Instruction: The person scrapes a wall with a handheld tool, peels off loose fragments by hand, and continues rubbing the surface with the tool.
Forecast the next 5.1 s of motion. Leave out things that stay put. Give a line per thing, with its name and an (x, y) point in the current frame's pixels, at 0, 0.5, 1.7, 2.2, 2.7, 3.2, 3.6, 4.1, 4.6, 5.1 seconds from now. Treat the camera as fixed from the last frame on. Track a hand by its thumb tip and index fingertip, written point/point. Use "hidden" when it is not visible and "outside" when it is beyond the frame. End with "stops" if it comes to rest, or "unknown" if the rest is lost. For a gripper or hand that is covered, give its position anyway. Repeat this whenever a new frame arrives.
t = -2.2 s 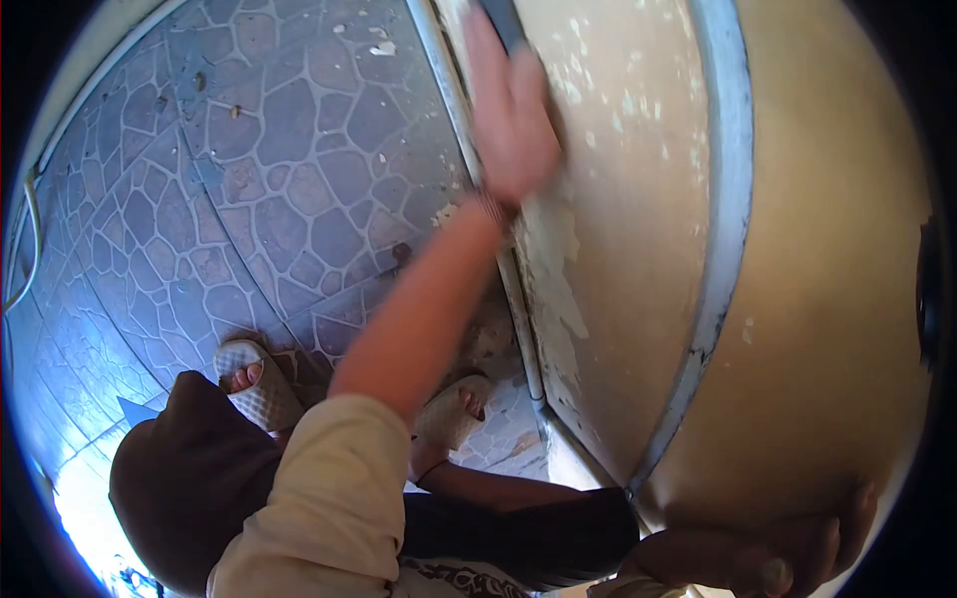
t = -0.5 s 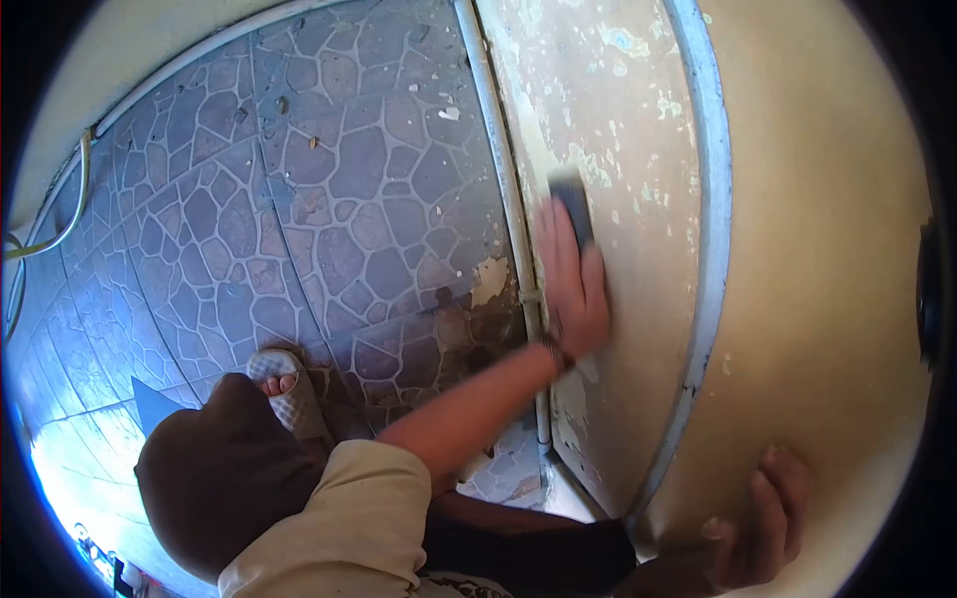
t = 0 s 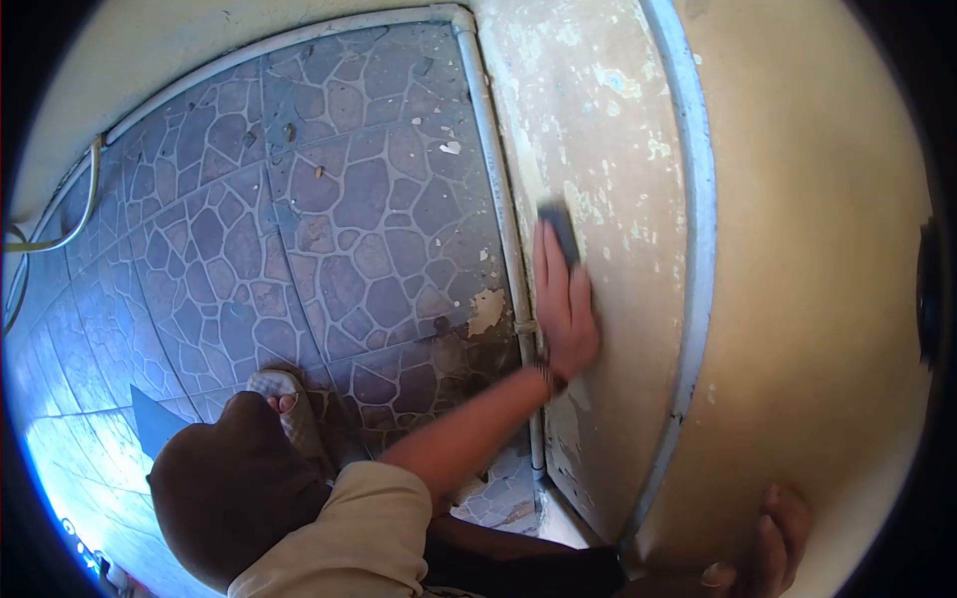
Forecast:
dark grey sanding block: (561, 239) (562, 270) (547, 339) (549, 354) (549, 348) (578, 318) (588, 283) (584, 321) (577, 315) (571, 231)
left hand: (577, 270)/(546, 226) (578, 305)/(550, 266) (529, 384)/(526, 354) (536, 368)/(536, 339) (542, 370)/(542, 342) (557, 345)/(566, 298) (555, 313)/(580, 277) (553, 325)/(577, 290) (556, 313)/(571, 290) (563, 256)/(550, 240)
right hand: (724, 558)/(762, 508) (714, 557)/(765, 494) (546, 345)/(542, 344) (540, 375)/(567, 356) (542, 370)/(557, 362) (560, 349)/(582, 331) (563, 309)/(578, 292) (565, 340)/(575, 331) (558, 332)/(568, 325) (550, 271)/(564, 266)

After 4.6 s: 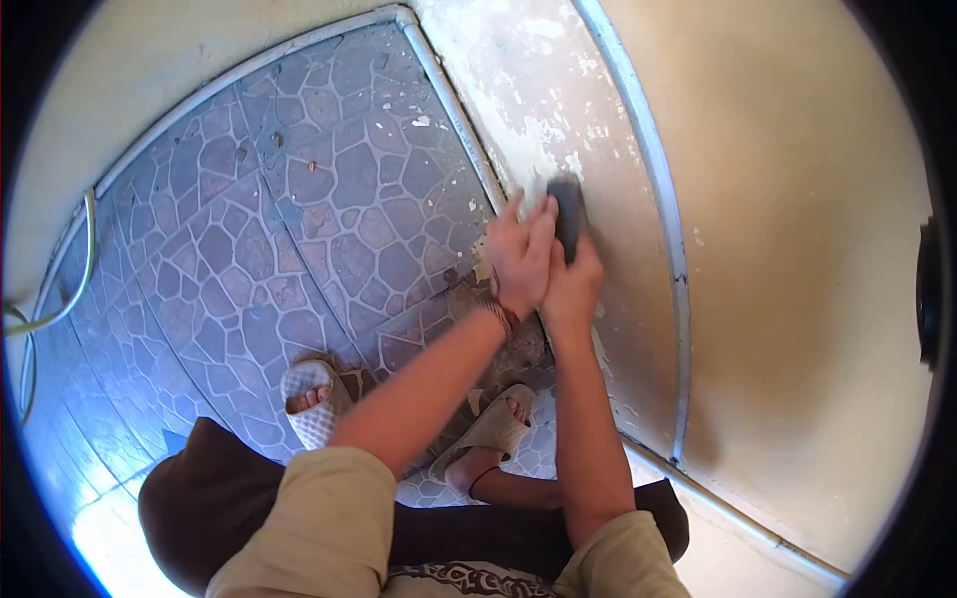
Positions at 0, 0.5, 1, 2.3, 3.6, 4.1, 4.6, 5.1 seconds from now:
dark grey sanding block: (565, 218) (540, 150) (569, 203) (472, 240) (627, 112) (650, 109) (564, 105) outside
left hand: (547, 216)/(554, 199) (538, 165)/(525, 163) (550, 203)/(550, 185) (552, 121)/(512, 112) (513, 75)/(496, 64) (666, 110)/(618, 78) (586, 115)/(531, 97) (546, 9)/outside
right hand: (553, 237)/(560, 232) (532, 187)/(542, 183) (555, 224)/(560, 221) (464, 262)/(466, 259) (651, 146)/(654, 105) (678, 157)/(686, 109) (817, 209)/(806, 150) (835, 242)/(833, 219)

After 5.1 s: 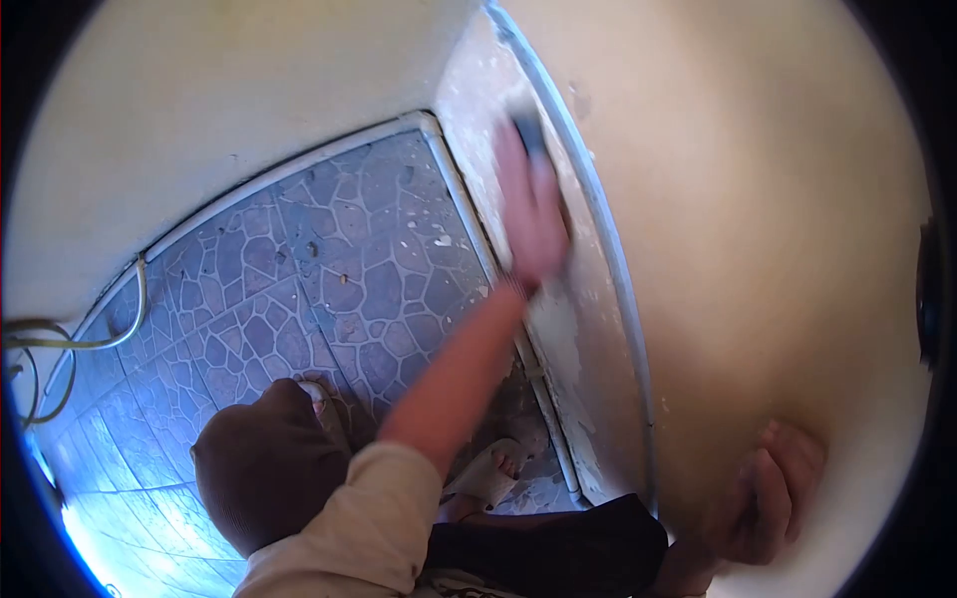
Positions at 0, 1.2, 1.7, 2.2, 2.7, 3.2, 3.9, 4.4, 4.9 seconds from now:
dark grey sanding block: (528, 141) (587, 258) (581, 290) (524, 196) (492, 103) (515, 121) (520, 124) (512, 122) (504, 116)
left hand: (544, 166)/(508, 127) (607, 282)/(563, 235) (590, 314)/(554, 272) (533, 223)/(514, 190) (508, 119)/(488, 99) (535, 139)/(500, 112) (535, 129)/(510, 106) (536, 137)/(508, 119) (519, 148)/(496, 113)
right hand: (754, 472)/(761, 450) (662, 421)/(673, 408) (667, 423)/(676, 397) (653, 413)/(663, 390) (650, 423)/(664, 400) (666, 430)/(680, 394) (662, 418)/(669, 397) (657, 409)/(665, 405) (657, 421)/(667, 408)

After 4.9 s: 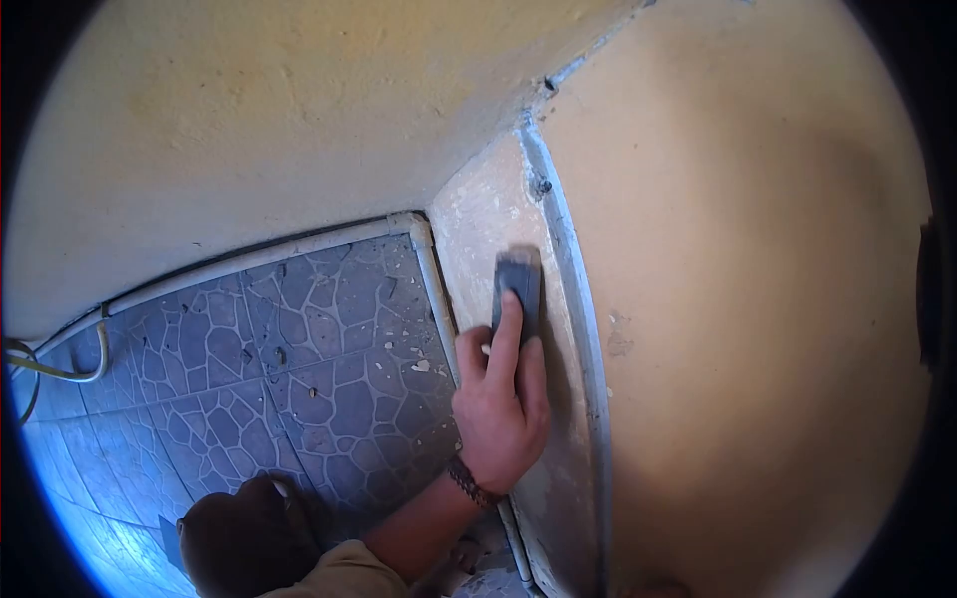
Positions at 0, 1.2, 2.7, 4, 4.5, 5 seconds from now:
dark grey sanding block: (517, 302) (497, 247) (514, 257) (500, 197) (523, 273) (515, 310)
left hand: (528, 349)/(508, 298) (510, 314)/(508, 257) (536, 302)/(511, 255) (530, 239)/(494, 195) (547, 316)/(518, 271) (541, 341)/(504, 298)
right hand: outside outside outside outside outside (546, 536)/(554, 521)

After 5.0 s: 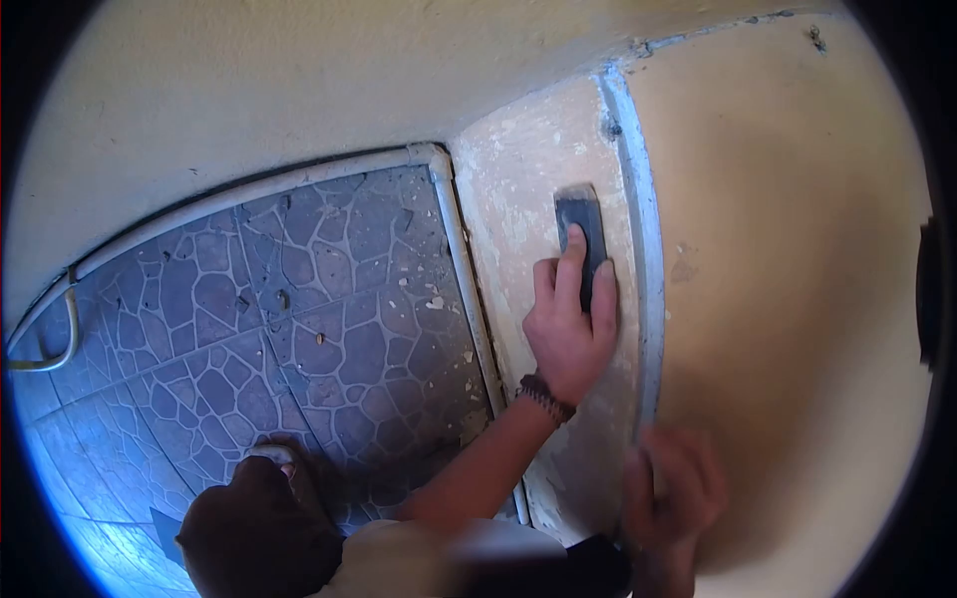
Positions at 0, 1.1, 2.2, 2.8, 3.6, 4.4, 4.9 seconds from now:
left hand: (603, 270)/(570, 227) (597, 271)/(557, 239) (615, 269)/(577, 241) (617, 277)/(582, 253) (608, 263)/(567, 238) (604, 266)/(586, 250) (609, 275)/(584, 251)
right hand: (637, 450)/(646, 432) (615, 169)/(617, 149) (530, 184)/(528, 199) (527, 169)/(523, 181) (496, 197)/(500, 203) (486, 175)/(503, 180) (498, 150)/(512, 158)

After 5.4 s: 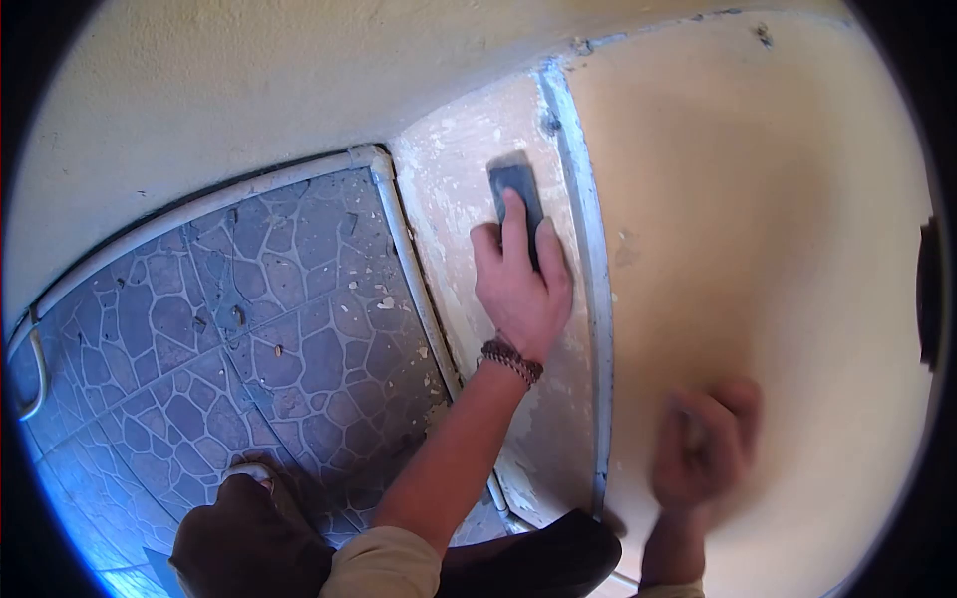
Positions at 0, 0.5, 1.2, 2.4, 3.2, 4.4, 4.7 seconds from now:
dark grey sanding block: (517, 206) (521, 127) (545, 168) (543, 267) (558, 326) (536, 258) (502, 335)
left hand: (542, 228)/(506, 195) (559, 173)/(514, 128) (573, 204)/(537, 152) (561, 304)/(550, 256) (578, 359)/(562, 312) (561, 303)/(537, 250) (523, 352)/(503, 312)
right hand: (681, 410)/(683, 392) (726, 428)/(743, 414) (774, 429)/(787, 399) (781, 437)/(793, 401) (809, 442)/(826, 409) (770, 458)/(787, 419) (758, 432)/(765, 397)

